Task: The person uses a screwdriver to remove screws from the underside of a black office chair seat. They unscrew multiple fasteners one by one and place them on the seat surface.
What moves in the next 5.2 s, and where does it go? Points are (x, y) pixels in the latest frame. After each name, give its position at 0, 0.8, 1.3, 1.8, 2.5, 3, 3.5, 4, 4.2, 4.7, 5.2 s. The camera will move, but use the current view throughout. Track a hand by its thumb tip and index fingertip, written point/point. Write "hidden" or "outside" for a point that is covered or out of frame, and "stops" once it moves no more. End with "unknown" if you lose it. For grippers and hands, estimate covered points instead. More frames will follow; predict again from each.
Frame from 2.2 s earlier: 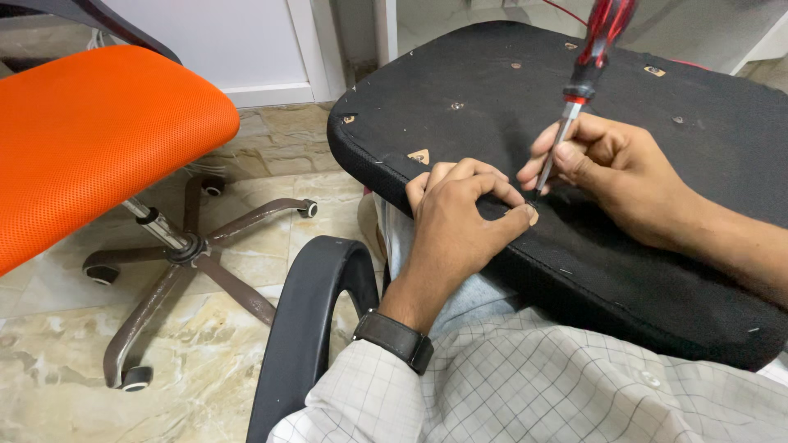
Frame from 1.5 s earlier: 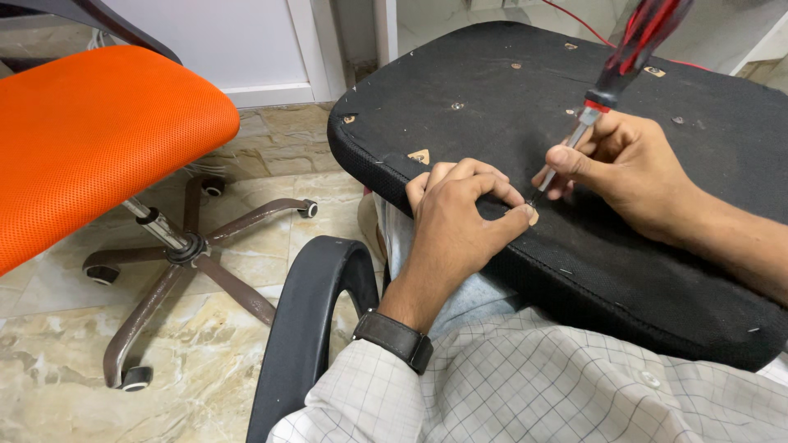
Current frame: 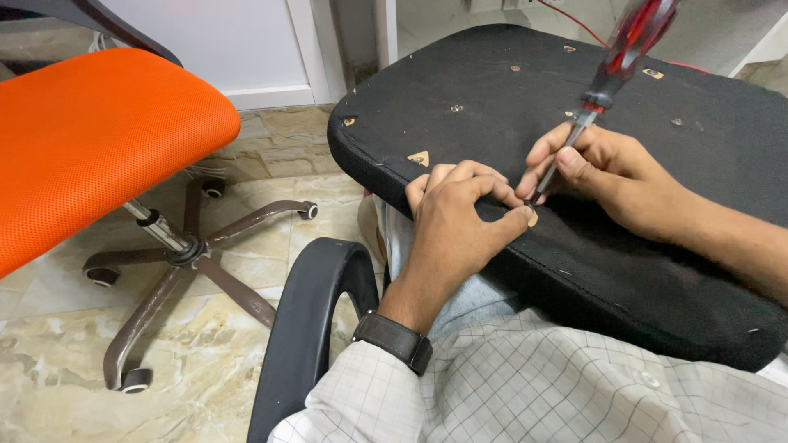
red and black screwdriver: (598, 95) (584, 99) (580, 97) (574, 94) (590, 105) (590, 110) (576, 102) (586, 103) (593, 106) (588, 107) (583, 104)
left hand: (532, 221)/(516, 215) (531, 220)/(516, 215) (527, 218)/(512, 208) (535, 220)/(515, 212) (539, 221)/(515, 206) (539, 223)/(514, 209) (539, 217)/(517, 206) (536, 223)/(517, 204) (531, 224)/(515, 209) (514, 224)/(513, 204) (532, 219)/(517, 206)
right hand: (563, 154)/(536, 166) (549, 168)/(543, 172) (551, 168)/(544, 161) (551, 165)/(536, 158) (555, 161)/(539, 165) (548, 165)/(533, 167) (550, 160)/(530, 163) (554, 157)/(535, 161) (551, 159)/(536, 157) (550, 161)/(537, 163) (543, 167)/(539, 159)

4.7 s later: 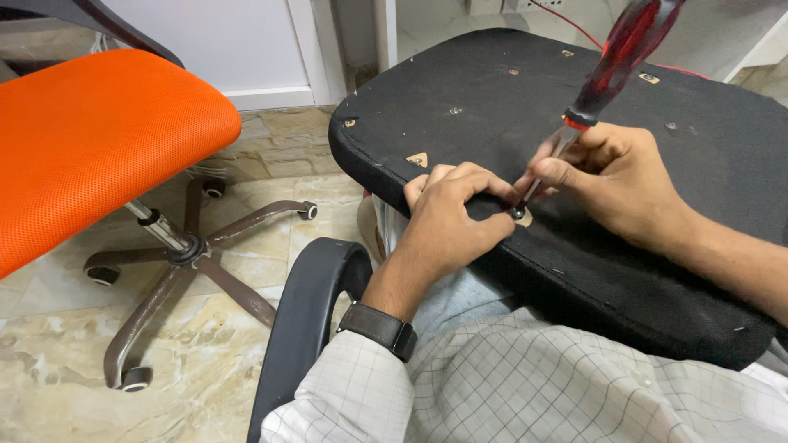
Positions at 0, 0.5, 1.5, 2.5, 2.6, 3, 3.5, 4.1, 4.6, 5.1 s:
red and black screwdriver: (584, 111) (578, 108) (573, 118) (577, 100) (577, 99) (579, 104) (565, 103) (566, 108) (577, 98) (612, 82)
left hand: (510, 225)/(510, 206) (528, 220)/(513, 207) (531, 207)/(527, 207) (544, 186)/(540, 175) (545, 183)/(541, 178) (547, 176)/(539, 177) (550, 170)/(555, 172) (547, 167)/(535, 167) (553, 179)/(549, 171) (538, 159)/(542, 163)
right hand: (546, 163)/(533, 165) (539, 169)/(535, 161) (553, 156)/(532, 123) (559, 125)/(576, 62) (560, 128)/(559, 69) (549, 144)/(561, 82) (544, 135)/(534, 92) (542, 145)/(545, 97) (547, 124)/(543, 88) (596, 92)/(587, 40)

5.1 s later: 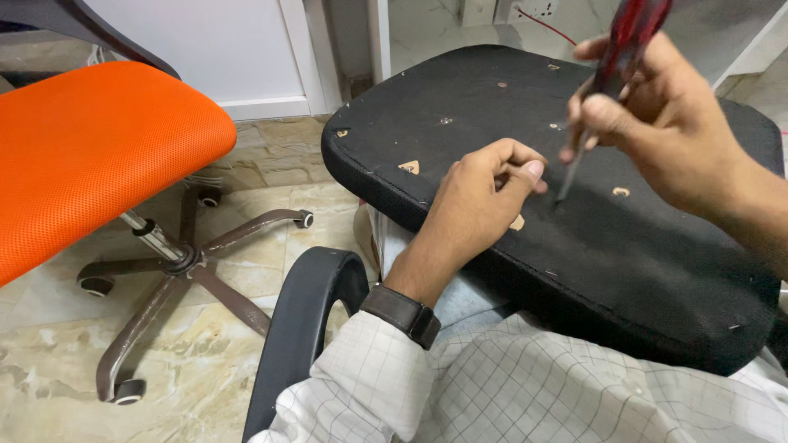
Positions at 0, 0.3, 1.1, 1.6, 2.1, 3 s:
red and black screwdriver: (603, 94) (619, 92) (615, 183) (604, 165) (613, 175) (611, 180)
left hand: (534, 168)/(537, 172) (527, 148)/(519, 114) (553, 200)/(541, 174) (566, 199)/(548, 140) (601, 191)/(578, 136) (486, 71)/(473, 173)
right hand: (588, 103)/(579, 53) (604, 127)/(602, 80) (615, 201)/(607, 182) (609, 191)/(616, 168) (594, 190)/(642, 214) (748, 72)/(716, 165)

